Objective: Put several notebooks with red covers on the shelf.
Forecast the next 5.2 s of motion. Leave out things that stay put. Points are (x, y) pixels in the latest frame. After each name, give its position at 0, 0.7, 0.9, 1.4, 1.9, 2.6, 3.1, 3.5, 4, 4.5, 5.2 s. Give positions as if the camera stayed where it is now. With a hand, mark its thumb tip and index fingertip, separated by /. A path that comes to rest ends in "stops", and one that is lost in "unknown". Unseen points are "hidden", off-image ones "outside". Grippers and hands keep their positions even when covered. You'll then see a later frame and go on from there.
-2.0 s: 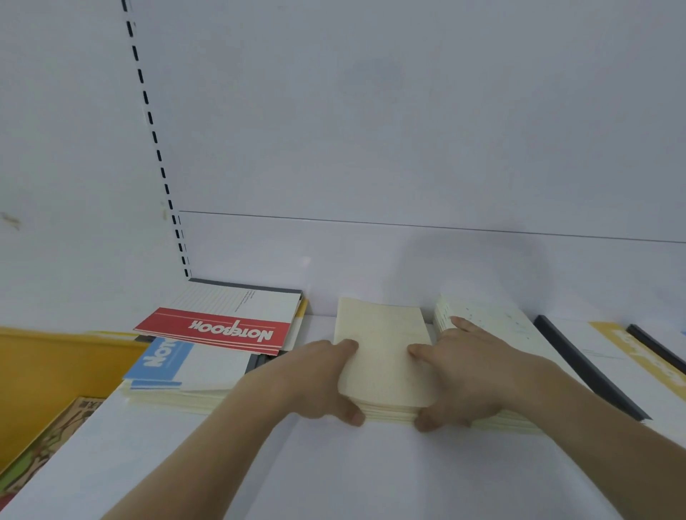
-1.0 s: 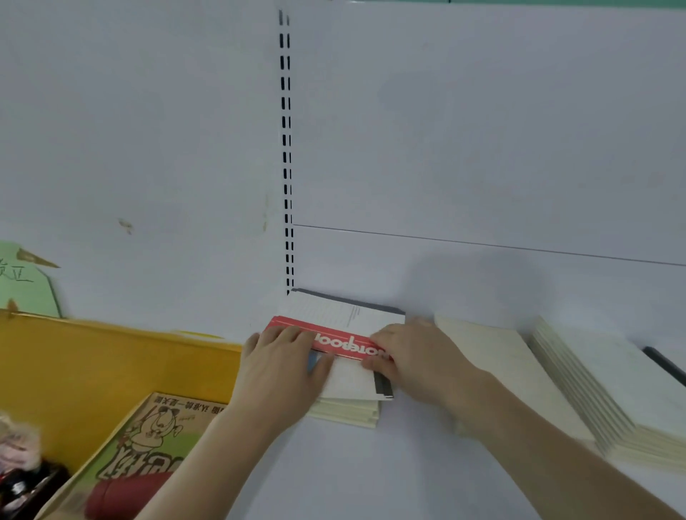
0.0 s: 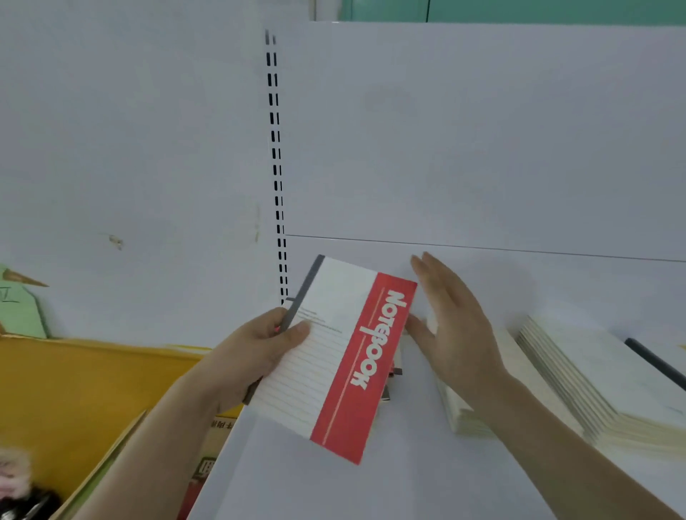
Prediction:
red-cover notebook: (332, 356) (261, 342) (254, 343) (251, 344) (270, 296) (233, 337) (218, 340) (231, 325) (297, 338) (372, 376) hidden
red-cover notebook: (339, 322) (356, 335) (355, 340) (375, 304) (300, 359) (252, 343) (233, 346) (255, 347) (308, 342) (376, 385) hidden
red-cover notebook: hidden hidden hidden (348, 353) (346, 344) (343, 333) (362, 339) (351, 357) (335, 362) (391, 395) (424, 400)
left hand: (309, 322)/(311, 331) (224, 327)/(231, 322) (219, 328)/(227, 323) (222, 322)/(234, 320) (272, 324)/(284, 323) (226, 334)/(233, 321) (209, 336)/(216, 325) (242, 317)/(256, 320) (293, 338)/(293, 327) (349, 371)/(350, 364) (373, 396)/(372, 415)
right hand: (395, 307)/(411, 263) (408, 329)/(382, 303) (405, 338)/(379, 300) (448, 281)/(438, 261) (378, 315)/(366, 311) (357, 354)/(358, 347) (414, 336)/(403, 331) (361, 309)/(368, 268) (383, 334)/(365, 328) (416, 389)/(426, 370) (471, 430)/(462, 432)

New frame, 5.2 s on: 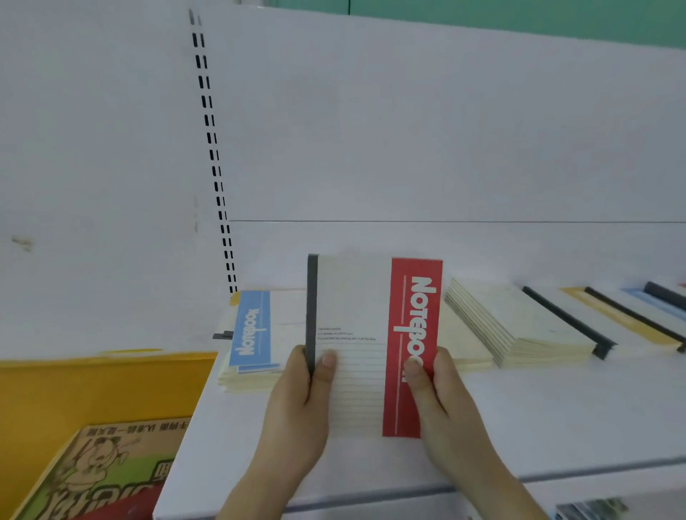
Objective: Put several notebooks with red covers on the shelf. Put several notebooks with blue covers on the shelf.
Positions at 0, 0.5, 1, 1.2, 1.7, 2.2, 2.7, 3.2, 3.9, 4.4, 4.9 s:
red-cover notebook: (373, 346) outside outside outside outside outside outside outside outside outside hidden
left hand: (330, 350)/(331, 368) (601, 360)/(603, 390) outside outside outside outside outside outside outside outside outside/(631, 404)
right hand: (411, 361)/(405, 367) outside outside outside outside outside outside outside outside outside outside/(664, 370)

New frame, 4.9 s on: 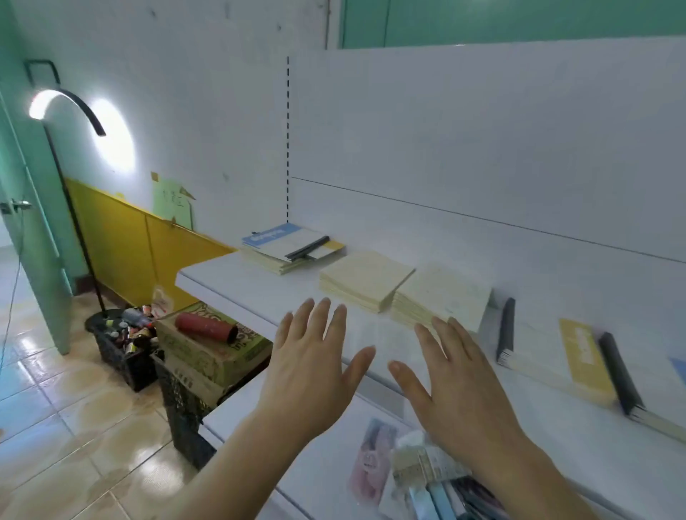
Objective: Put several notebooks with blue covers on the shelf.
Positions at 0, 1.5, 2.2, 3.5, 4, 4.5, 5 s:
blue-cover notebook: (285, 240) (281, 240) (295, 242) (247, 228) (246, 219) (265, 207) (262, 199)
blue-cover notebook: hidden hidden (257, 212) (258, 226) (254, 223) (217, 223) (236, 218)
left hand: (371, 342)/(341, 294) (262, 249)/(270, 244) (265, 233)/(278, 227) (229, 207)/(234, 215) (227, 197)/(233, 202) (237, 207)/(243, 213) (236, 209)/(242, 209)
right hand: (401, 359)/(419, 313) (279, 252)/(294, 252) (313, 246)/(306, 234) (267, 255)/(280, 255) (294, 231)/(301, 221) (259, 229)/(264, 210) (295, 211)/(280, 229)

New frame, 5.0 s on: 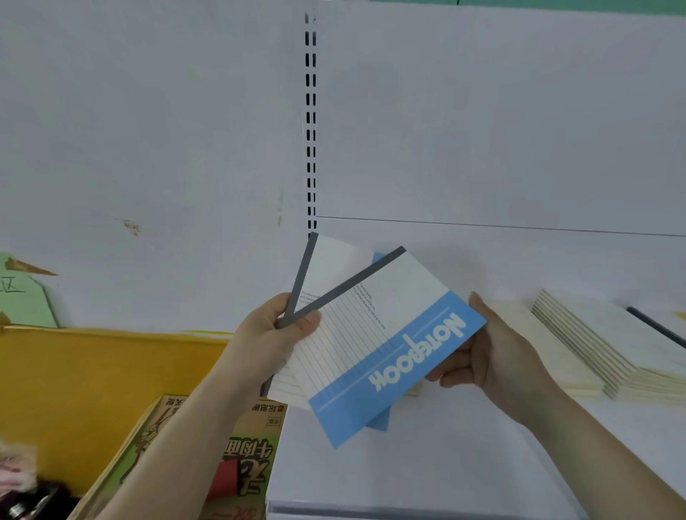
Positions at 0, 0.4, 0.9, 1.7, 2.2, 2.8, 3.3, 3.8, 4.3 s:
blue-cover notebook: (334, 273) (324, 304) (311, 333) (315, 328) (299, 303) (288, 302) (332, 300) (261, 304) (253, 307)
blue-cover notebook: (381, 345) (367, 353) (324, 336) (327, 330) (341, 331) (325, 319) (355, 307) (280, 305) (272, 304)
blue-cover notebook: hidden hidden (397, 335) (407, 333) (422, 326) (432, 389) (385, 394) (327, 345) (318, 341)
blue-cover notebook: hidden hidden hidden hidden hidden hidden hidden (405, 339) (407, 319)
left hand: (317, 314)/(323, 307) (323, 346)/(337, 327) (286, 316)/(300, 320) (290, 310)/(302, 314) (307, 306)/(303, 304) (293, 313)/(297, 305) (357, 356)/(346, 331) (291, 337)/(287, 322) (286, 329)/(279, 319)
right hand: (470, 293)/(423, 326) (426, 300)/(421, 280) (410, 308)/(420, 335) (439, 326)/(454, 350) (462, 301)/(464, 325) (444, 288)/(441, 302) (362, 285)/(380, 255) (419, 316)/(432, 326) (429, 314)/(440, 317)

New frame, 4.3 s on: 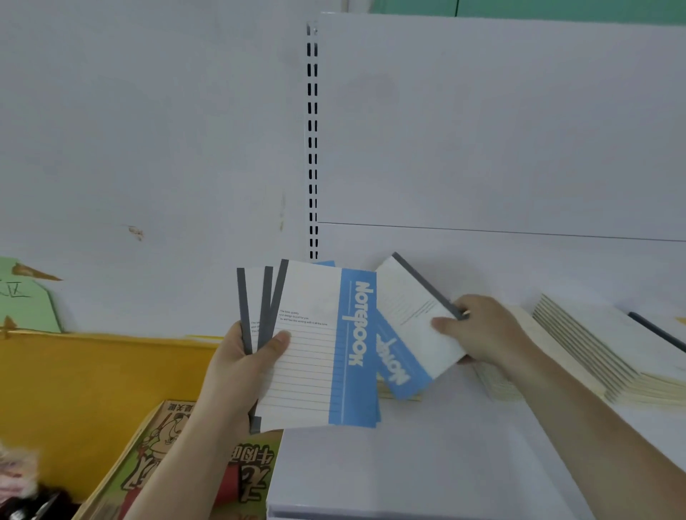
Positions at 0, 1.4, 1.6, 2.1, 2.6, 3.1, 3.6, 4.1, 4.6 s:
blue-cover notebook: (255, 311) (335, 299) (335, 295) (312, 311) hidden hidden hidden hidden hidden
blue-cover notebook: (273, 309) (354, 299) (356, 295) (325, 311) hidden hidden hidden hidden hidden
blue-cover notebook: (319, 345) (372, 294) (365, 290) (329, 311) hidden hidden hidden hidden hidden
blue-cover notebook: (407, 324) (398, 391) (395, 366) (387, 358) (390, 351) (384, 347) (479, 353) outside outside
left hand: (287, 333)/(281, 323) (358, 352)/(350, 331) (361, 352)/(351, 327) (356, 357)/(354, 335) (368, 355)/(365, 340) (360, 365)/(357, 355) (448, 362)/(438, 363) outside outside
right hand: (429, 319)/(441, 322) (375, 296)/(376, 278) (360, 290)/(378, 274) (418, 276)/(445, 236) (410, 359)/(421, 345) (412, 397)/(430, 353) (527, 422)/(562, 366) outside outside

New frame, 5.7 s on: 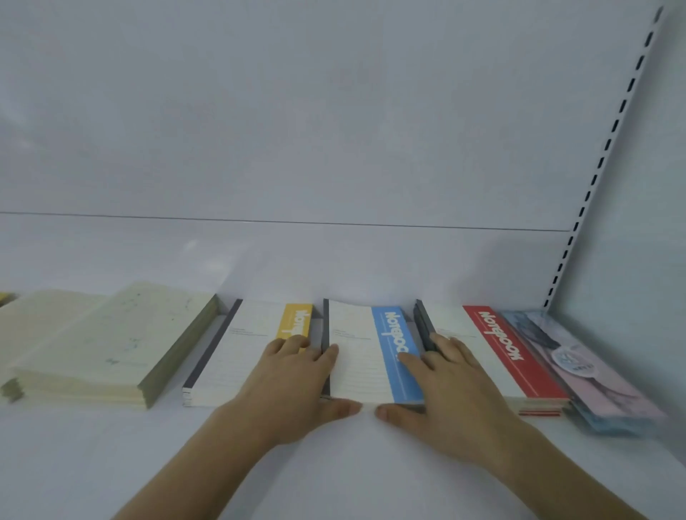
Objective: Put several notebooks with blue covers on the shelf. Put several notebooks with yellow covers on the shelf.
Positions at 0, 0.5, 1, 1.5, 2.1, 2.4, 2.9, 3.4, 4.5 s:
left hand: (363, 405)/(339, 336) (351, 398)/(322, 369) (347, 405)/(328, 360) (359, 406)/(339, 339) (194, 412)/(181, 365) outside outside outside outside
right hand: (376, 405)/(397, 344) (377, 404)/(392, 347) (386, 408)/(393, 349) (387, 394)/(399, 342) (239, 426)/(271, 376) outside/(18, 391) outside outside outside

